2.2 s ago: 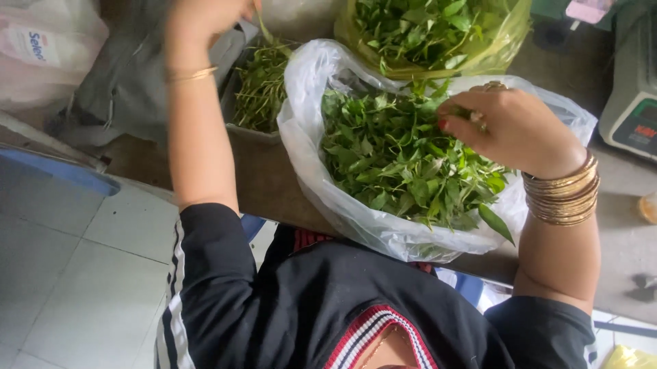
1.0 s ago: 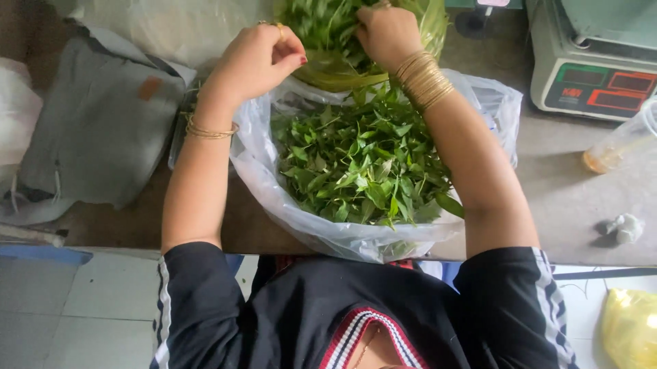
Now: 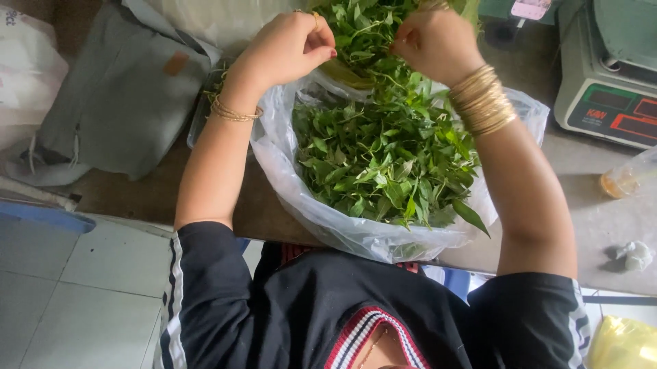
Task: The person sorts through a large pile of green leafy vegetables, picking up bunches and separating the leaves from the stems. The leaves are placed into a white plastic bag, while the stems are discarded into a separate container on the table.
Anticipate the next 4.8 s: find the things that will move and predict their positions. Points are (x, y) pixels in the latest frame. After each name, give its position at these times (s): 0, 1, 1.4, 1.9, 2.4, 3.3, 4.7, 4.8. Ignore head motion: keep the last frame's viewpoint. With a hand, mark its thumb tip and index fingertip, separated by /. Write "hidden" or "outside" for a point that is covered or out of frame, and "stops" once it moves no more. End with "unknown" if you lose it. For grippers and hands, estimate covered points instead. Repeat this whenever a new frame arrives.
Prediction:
leafy green herb sprig: (394, 72) (392, 87) (354, 48) (387, 88) (392, 86) (411, 91) (381, 95) (374, 99)
left hand: (332, 51)/(331, 50) (382, 93)/(381, 94) (349, 46)/(347, 54) (393, 73)/(397, 80) (390, 83)/(386, 89) (401, 88)/(405, 87) (384, 89)/(380, 96) (383, 78)/(381, 85)
right hand: (395, 36)/(398, 42) (404, 82)/(393, 70) (396, 112)/(388, 117) (389, 97)/(396, 95) (402, 103)/(404, 105) (441, 68)/(430, 81) (388, 90)/(391, 81) (392, 89)/(393, 88)

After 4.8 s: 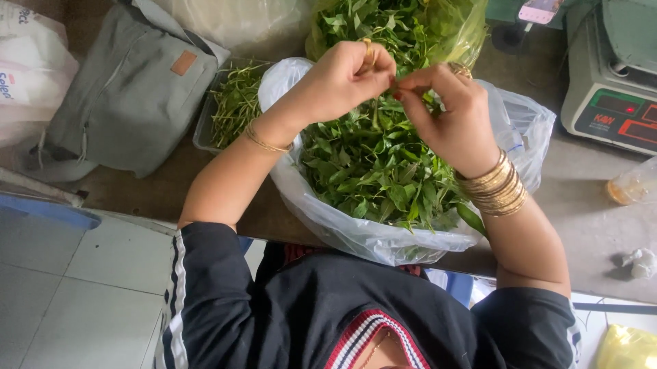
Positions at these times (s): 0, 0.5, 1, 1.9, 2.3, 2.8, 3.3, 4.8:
leafy green herb sprig: (382, 100) (387, 112) (380, 78) hidden hidden hidden hidden hidden
leafy green herb sprig: hidden hidden hidden hidden (434, 62) (426, 40) (435, 5) (251, 65)
left hand: (392, 79)/(389, 86) (394, 81)/(393, 88) (375, 40)/(379, 46) (273, 26)/(264, 41) (331, 44)/(329, 44) (341, 49)/(339, 50) (363, 43)/(365, 47) (251, 49)/(233, 57)
right hand: (400, 90)/(402, 89) (400, 91)/(404, 78) (386, 111)/(387, 102) (428, 96)/(423, 102) (438, 69)/(439, 57) (428, 48)/(430, 48) (451, 12)/(446, 20) (405, 126)/(408, 127)

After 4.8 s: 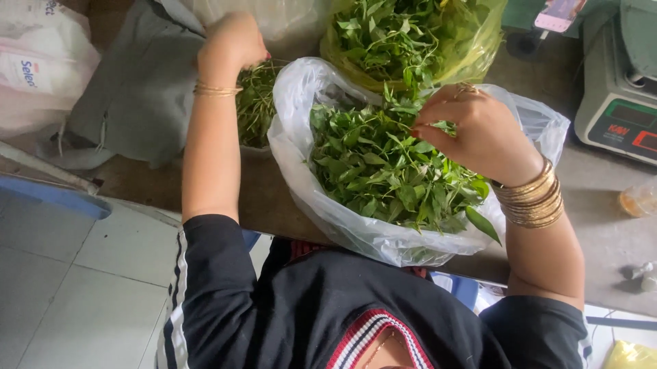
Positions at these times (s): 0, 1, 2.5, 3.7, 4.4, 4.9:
leafy green herb sprig: hidden (439, 48) (371, 85) (269, 77) hidden hidden
leafy green herb sprig: hidden hidden hidden hidden (384, 35) (421, 87)
left hand: (267, 48)/(249, 55) (373, 47)/(376, 51) (362, 108)/(366, 104) (282, 65)/(256, 58) (376, 44)/(373, 51) (416, 100)/(410, 101)
right hand: (417, 127)/(420, 128) (447, 44)/(446, 47) (456, 83)/(463, 78) (419, 154)/(430, 142) (431, 124)/(424, 110) (435, 96)/(427, 98)

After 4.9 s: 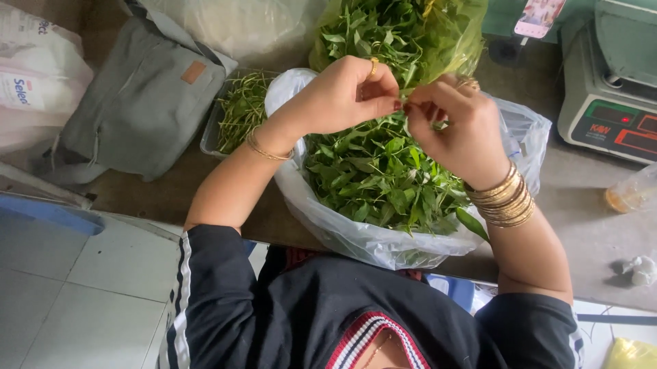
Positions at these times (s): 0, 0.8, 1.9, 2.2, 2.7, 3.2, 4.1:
leafy green herb sprig: (404, 94) (407, 78) (274, 84) (254, 85) hidden hidden hidden
leafy green herb sprig: hidden hidden hidden hidden hidden (365, 36) (402, 98)
left hand: (401, 106)/(395, 108) (395, 93)/(391, 92) (313, 57)/(316, 67) (255, 76)/(242, 85) (365, 74)/(363, 79) (357, 29)/(362, 28) (406, 102)/(408, 81)
right hand: (418, 102)/(411, 105) (401, 117)/(401, 117) (428, 124)/(419, 129) (395, 156)/(387, 157) (427, 115)/(421, 111) (425, 107)/(420, 101) (417, 99)/(418, 104)

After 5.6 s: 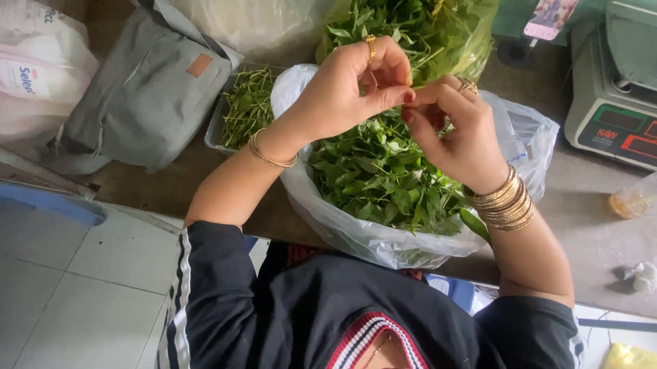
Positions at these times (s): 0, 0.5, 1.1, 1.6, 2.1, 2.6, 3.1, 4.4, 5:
leafy green herb sprig: (411, 88) (399, 34) (402, 80) hidden hidden hidden hidden hidden hidden
leafy green herb sprig: hidden hidden hidden hidden hidden (365, 45) (396, 80) (407, 91) (420, 112)
left hand: (415, 94)/(404, 88) (402, 66)/(392, 64) (406, 79)/(394, 74) (326, 17)/(325, 19) (314, 33)/(313, 47) (355, 56)/(353, 52) (383, 74)/(386, 80) (396, 90)/(398, 93) (409, 115)/(410, 106)
right hand: (412, 109)/(412, 107) (465, 89)/(457, 93) (414, 106)/(415, 104) (455, 105)/(441, 110) (396, 167)/(377, 135) (405, 157)/(391, 124) (411, 118)/(431, 51) (420, 97)/(420, 91) (407, 112)/(402, 109)

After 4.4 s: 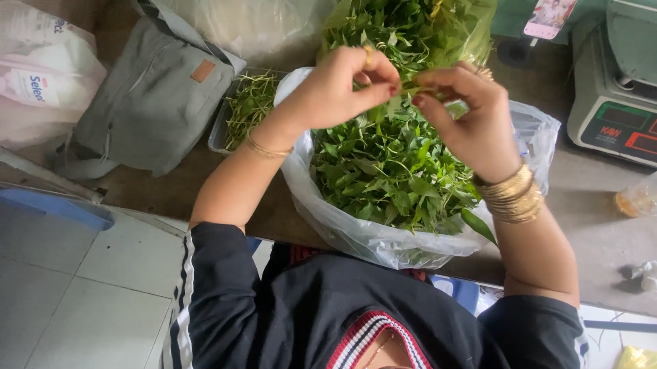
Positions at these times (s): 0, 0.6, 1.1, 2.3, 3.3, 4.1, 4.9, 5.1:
leafy green herb sprig: (404, 92) (418, 112) (397, 102) hidden hidden hidden hidden hidden
leafy green herb sprig: hidden hidden hidden hidden (363, 69) (405, 107) (413, 106) (412, 111)
left hand: (394, 91)/(396, 94) (407, 115)/(408, 106) (396, 92)/(394, 93) (309, 57)/(311, 66) (343, 72)/(352, 77) (399, 110)/(406, 108) (410, 109)/(408, 103) (411, 109)/(410, 104)
right hand: (418, 97)/(418, 92) (405, 113)/(401, 110) (407, 104)/(402, 98) (424, 132)/(419, 123) (420, 125)/(419, 112) (421, 95)/(409, 90) (406, 123)/(406, 104) (405, 122)/(404, 112)

